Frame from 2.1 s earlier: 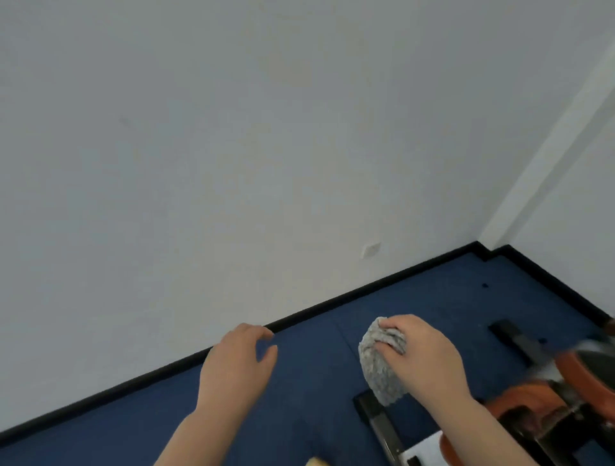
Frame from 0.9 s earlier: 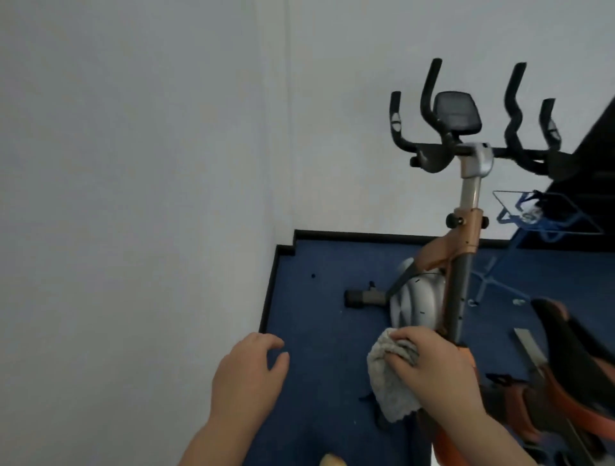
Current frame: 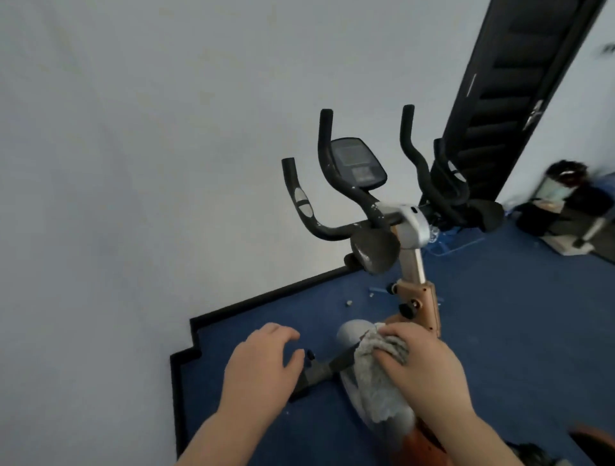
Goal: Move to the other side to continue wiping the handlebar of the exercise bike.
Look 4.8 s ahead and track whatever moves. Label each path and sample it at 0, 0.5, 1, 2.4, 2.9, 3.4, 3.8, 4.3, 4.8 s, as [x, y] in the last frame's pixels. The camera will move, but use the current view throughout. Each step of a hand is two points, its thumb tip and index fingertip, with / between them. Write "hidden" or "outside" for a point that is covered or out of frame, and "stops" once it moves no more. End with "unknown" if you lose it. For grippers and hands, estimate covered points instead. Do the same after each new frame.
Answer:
grey cleaning cloth: [376, 372] [405, 306] [373, 240] [369, 232] [392, 235] [374, 282] [388, 229] [364, 269] [366, 270]
left hand: [303, 346]/[303, 331] [346, 275]/[345, 256] [382, 273]/[371, 226] [343, 249]/[355, 238] [350, 246]/[358, 230] [360, 240]/[367, 226] [359, 237]/[366, 226] [352, 245]/[357, 230] [350, 244]/[357, 229]
right hand: [373, 353]/[374, 335] [406, 296]/[408, 281] [381, 242]/[376, 233] [357, 239]/[358, 235] [387, 242]/[383, 235] [383, 264]/[373, 258] [387, 248]/[380, 240] [362, 239]/[357, 238] [365, 249]/[359, 247]

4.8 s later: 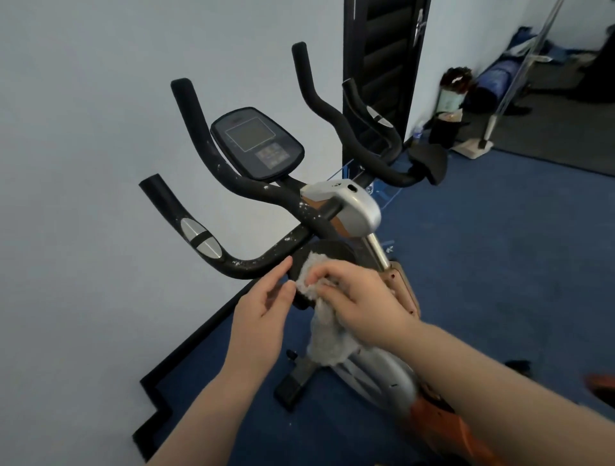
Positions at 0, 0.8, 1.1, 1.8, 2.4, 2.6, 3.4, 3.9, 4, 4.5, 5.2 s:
grey cleaning cloth: [327, 322] [355, 335] [371, 264] [372, 240] [342, 233] [358, 251] [319, 214] [328, 217] [323, 215] [314, 216] [311, 218]
left hand: [291, 284]/[292, 256] [288, 275]/[293, 256] [298, 266]/[300, 258] [312, 245]/[306, 228] [308, 247]/[293, 223] [315, 245]/[283, 215] [317, 240]/[292, 226] [327, 229]/[295, 228] stops
right hand: [314, 289]/[305, 289] [347, 306]/[338, 311] [362, 226]/[350, 223] [361, 227]/[357, 220] [334, 203]/[335, 201] [339, 226]/[340, 220] [302, 201]/[303, 197] [319, 224]/[315, 213] [313, 224]/[310, 214] [305, 226]/[300, 216] [278, 204]/[275, 200]

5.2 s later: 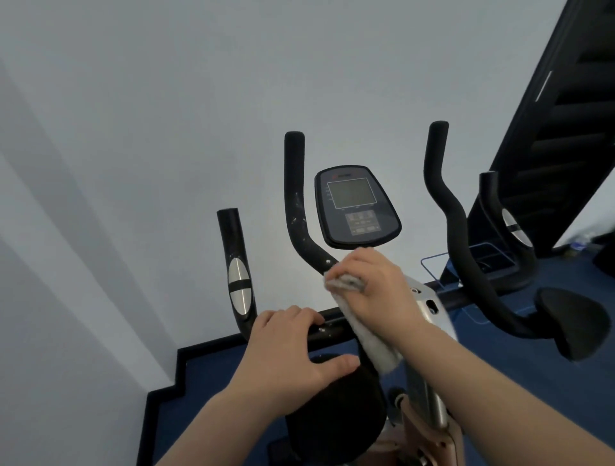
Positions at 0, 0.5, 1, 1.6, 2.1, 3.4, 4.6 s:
grey cleaning cloth: [357, 322] [357, 309] [343, 280] [309, 243] [303, 217] [302, 187] [321, 245]
left hand: [359, 359]/[332, 321] [246, 228]/[236, 201] [247, 218]/[241, 202] [243, 207]/[242, 197] [246, 212]/[246, 204] [235, 213]/[244, 198] [236, 211]/[247, 200]
right hand: [329, 287]/[327, 281] [330, 282]/[329, 274] [313, 260]/[311, 250] [297, 228]/[290, 220] [290, 199]/[290, 194] [299, 151]/[296, 145] [326, 248]/[320, 239]

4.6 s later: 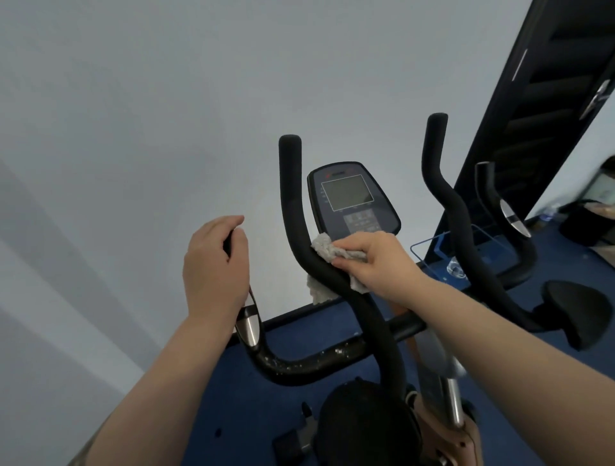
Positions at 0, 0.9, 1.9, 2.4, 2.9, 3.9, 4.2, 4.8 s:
grey cleaning cloth: [328, 258] [274, 160] [277, 224] [280, 221] [279, 234] [293, 254] [328, 285] [399, 372]
left hand: [233, 230]/[243, 216] [237, 234]/[243, 215] [241, 234]/[243, 214] [237, 235]/[241, 215] [240, 235]/[242, 215] [245, 239]/[237, 212] [267, 277]/[253, 242] [329, 383]/[331, 349]
right hand: [334, 261]/[326, 250] [293, 171]/[272, 154] [278, 220]/[272, 205] [275, 215]/[279, 212] [280, 230]/[276, 218] [297, 260]/[287, 251] [342, 292]/[325, 290] [396, 371]/[390, 376]

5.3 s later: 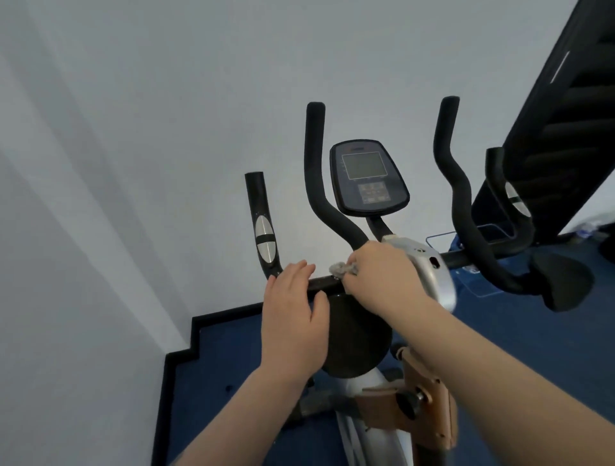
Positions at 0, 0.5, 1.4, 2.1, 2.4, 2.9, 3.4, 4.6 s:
grey cleaning cloth: [341, 270] [318, 272] [296, 236] [255, 250] [263, 241] [260, 236] [277, 235] [266, 224]
left hand: [317, 288]/[316, 260] [269, 235]/[274, 212] [259, 200]/[266, 172] [258, 200]/[264, 171] [256, 198]/[266, 172] [257, 199]/[265, 172] [241, 186]/[254, 167] [231, 177]/[249, 167]
right hand: [351, 266]/[353, 271] [318, 270]/[318, 278] [315, 216]/[317, 209] [267, 230]/[263, 225] [258, 240]/[257, 229] [251, 239]/[259, 232] [270, 216]/[273, 234] [267, 185]/[268, 192]

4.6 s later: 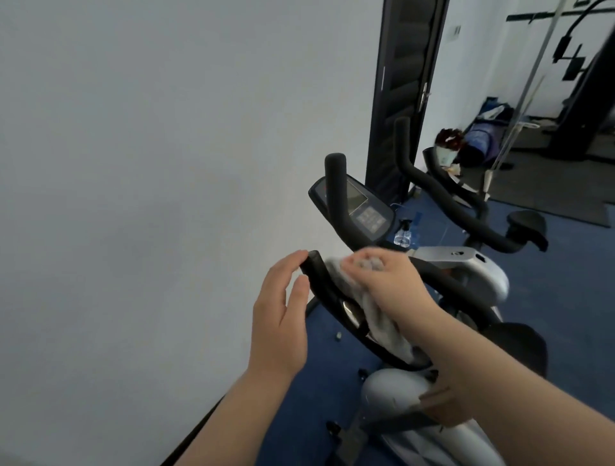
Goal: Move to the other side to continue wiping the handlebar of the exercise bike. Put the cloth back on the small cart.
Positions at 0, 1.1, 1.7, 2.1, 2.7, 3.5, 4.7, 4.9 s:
grey cleaning cloth: [370, 307] [386, 340] [434, 336] [437, 317] outside hidden hidden hidden
left hand: [299, 276]/[310, 252] [353, 305]/[361, 285] [373, 314]/[379, 315] [383, 327]/[386, 318] [554, 420]/[563, 405] unknown
right hand: [337, 264]/[341, 271] [373, 348]/[371, 309] [423, 354]/[405, 336] [429, 328]/[418, 312] outside unknown

